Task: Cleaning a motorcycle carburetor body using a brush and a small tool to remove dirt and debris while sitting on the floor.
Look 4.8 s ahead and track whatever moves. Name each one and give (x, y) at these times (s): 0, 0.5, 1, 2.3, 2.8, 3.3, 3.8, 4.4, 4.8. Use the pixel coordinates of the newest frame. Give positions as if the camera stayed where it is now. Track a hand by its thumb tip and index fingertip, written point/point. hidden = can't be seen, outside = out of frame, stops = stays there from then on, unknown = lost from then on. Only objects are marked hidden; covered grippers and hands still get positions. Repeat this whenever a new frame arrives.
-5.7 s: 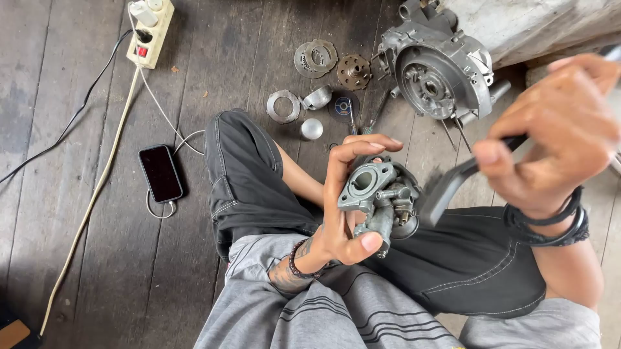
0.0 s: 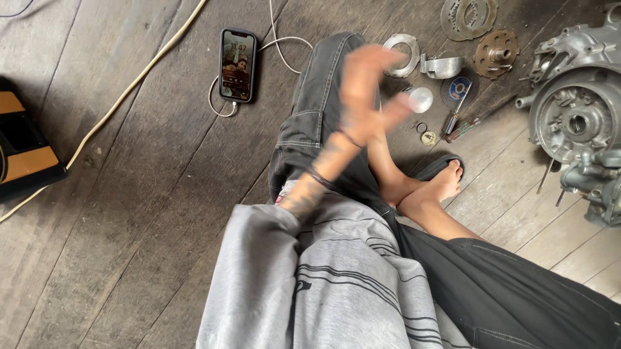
gray metal carburetor body: hidden (601, 152) (558, 203) (545, 242) (566, 244) (576, 249) (565, 243) (564, 223) (550, 216)
black long-handled brush: hidden outside outside outside outside (616, 241) outside outside (613, 262)
left hand: (416, 100)/(403, 59) (570, 198)/(600, 114) (548, 253)/(584, 171) (557, 280)/(598, 205) (566, 278)/outside (610, 297)/outside (587, 256)/outside (575, 245)/(607, 192) (554, 206)/(582, 198)

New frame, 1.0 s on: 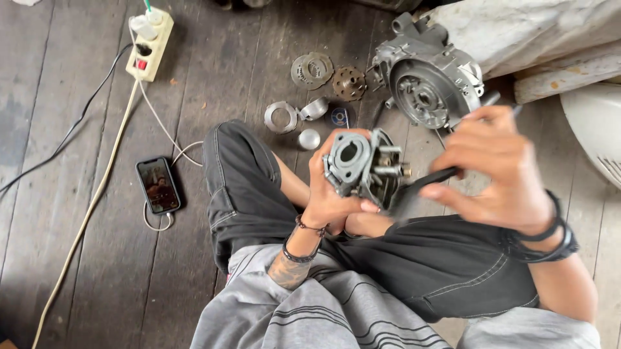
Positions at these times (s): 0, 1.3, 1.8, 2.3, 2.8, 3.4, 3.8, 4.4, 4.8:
gray metal carburetor body: (364, 170) (358, 203) (366, 198) (353, 201) (348, 201) (356, 185) (359, 183) (382, 217) (371, 209)
black long-handled brush: (444, 174) (432, 181) (437, 179) (478, 161) (472, 138) (437, 180) (433, 187) (450, 205) (440, 197)
left hand: (379, 207)/(366, 140) (392, 224)/(361, 163) (394, 219)/(369, 164) (394, 221)/(352, 163) (370, 201)/(351, 165) (380, 194)/(356, 153) (363, 173)/(360, 161) (394, 214)/(393, 195) (387, 220)/(386, 179)
right hand: (417, 190)/(438, 179) (410, 202)/(441, 193) (414, 190)/(430, 182) (460, 189)/(459, 169) (454, 158)/(461, 144) (399, 179)/(441, 180) (405, 179)/(441, 191) (430, 209)/(446, 200) (419, 180)/(445, 186)

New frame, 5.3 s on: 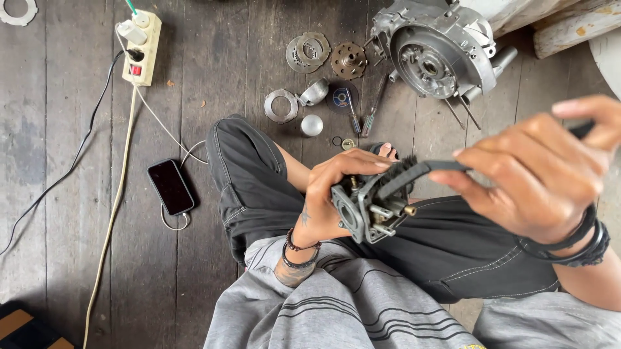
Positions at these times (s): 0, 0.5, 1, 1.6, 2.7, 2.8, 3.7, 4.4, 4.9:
gray metal carburetor body: (371, 204) (372, 190) (357, 198) (370, 201) (349, 197) (354, 201) (362, 211) (370, 221) (366, 215)
black long-handled brush: (456, 167) (469, 140) (466, 141) (405, 174) (416, 189) (431, 183) (429, 194) (445, 192) (458, 157)
left hand: (397, 211)/(380, 169) (381, 189)/(374, 165) (357, 192)/(348, 176) (380, 192)/(369, 184) (361, 206)/(339, 174) (357, 209)/(344, 176) (371, 217)/(356, 188) (381, 224)/(373, 195) (375, 214)/(366, 191)
right hand: (431, 153)/(457, 154) (433, 139)/(456, 139) (444, 146)/(460, 147) (406, 180)/(415, 187) (426, 197)/(454, 198) (440, 189)/(451, 183) (429, 198)/(460, 198) (426, 201)/(440, 190) (435, 150)/(473, 162)

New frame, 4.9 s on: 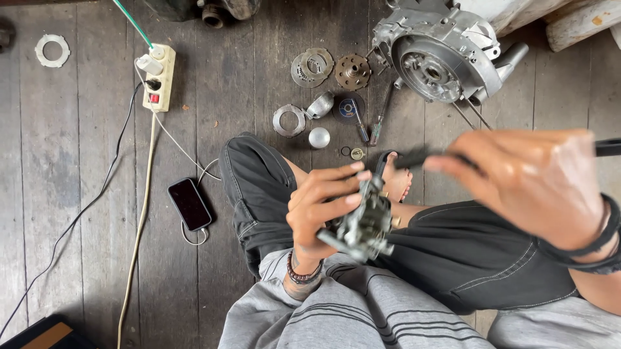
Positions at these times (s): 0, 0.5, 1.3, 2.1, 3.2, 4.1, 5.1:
gray metal carburetor body: (363, 223) (372, 218) (370, 217) (354, 190) (508, 251) (461, 238) (376, 232)
black long-handled brush: (456, 158) (438, 196) (440, 185) (523, 129) (543, 275) (486, 224) (432, 230)
left hand: (373, 221)/(360, 199) (378, 208)/(382, 199) (381, 213)/(371, 190) (372, 219)/(343, 147) (518, 286)/(529, 216) (488, 265)/(458, 200) (369, 251)/(363, 200)
right hand: (431, 153)/(473, 163) (431, 191)/(428, 188) (429, 169)/(451, 179) (518, 130)/(531, 111) (549, 280)/(534, 268) (484, 244)/(479, 235) (421, 239)/(419, 223)

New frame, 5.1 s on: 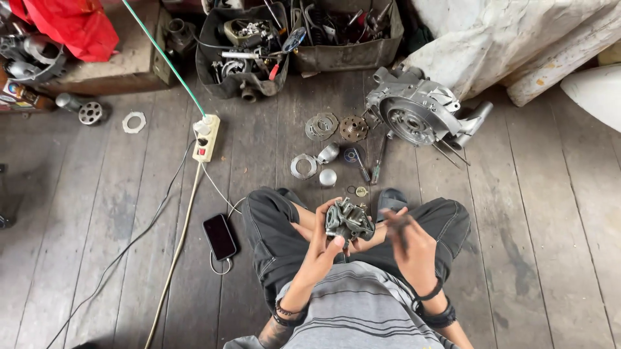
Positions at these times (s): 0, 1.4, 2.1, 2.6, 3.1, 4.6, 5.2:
gray metal carburetor body: (348, 222) (335, 231) (317, 236) (310, 220) (313, 213) (327, 216) (333, 219)
black long-handled brush: (398, 225) (381, 241) (417, 256) (379, 197) (332, 160) (342, 173) (390, 171)
left hand: (344, 237)/(339, 199) (348, 265)/(333, 194) (309, 261)/(312, 197) (269, 239)/(310, 192) (296, 239)/(320, 176) (293, 228)/(342, 189) (295, 229)/(350, 185)
right hand: (391, 234)/(386, 219) (377, 259)/(375, 264) (411, 257)/(407, 237) (368, 163)/(365, 144) (319, 125)/(310, 119) (342, 128)/(321, 130) (370, 157)/(349, 153)

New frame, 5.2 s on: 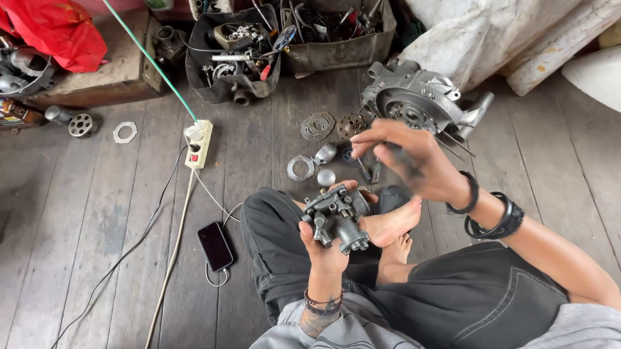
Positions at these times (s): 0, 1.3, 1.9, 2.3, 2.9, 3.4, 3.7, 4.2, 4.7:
gray metal carburetor body: (337, 218) (326, 218) (335, 218) (336, 218) (340, 217) (348, 219) (347, 215) (352, 219) (372, 237)
black long-handled brush: (403, 161) (396, 237) (401, 196) (463, 178) (400, 189) (448, 188) (417, 187) (436, 189) (430, 212)
left hand: (294, 230)/(355, 181) (326, 243)/(323, 174) (366, 248)/(315, 188) (367, 249)/(320, 184) (371, 248)/(330, 185) (377, 250)/(335, 185) (376, 248)/(331, 180) (382, 247)/(335, 187) (403, 269)/(374, 200)
right hand: (379, 145)/(354, 142) (404, 227)/(401, 219) (415, 182)/(422, 176) (481, 191)/(466, 153) (419, 156)/(426, 167) (451, 139)/(455, 172) (430, 143)/(446, 162) (458, 127)/(486, 155) (425, 172)/(447, 188)

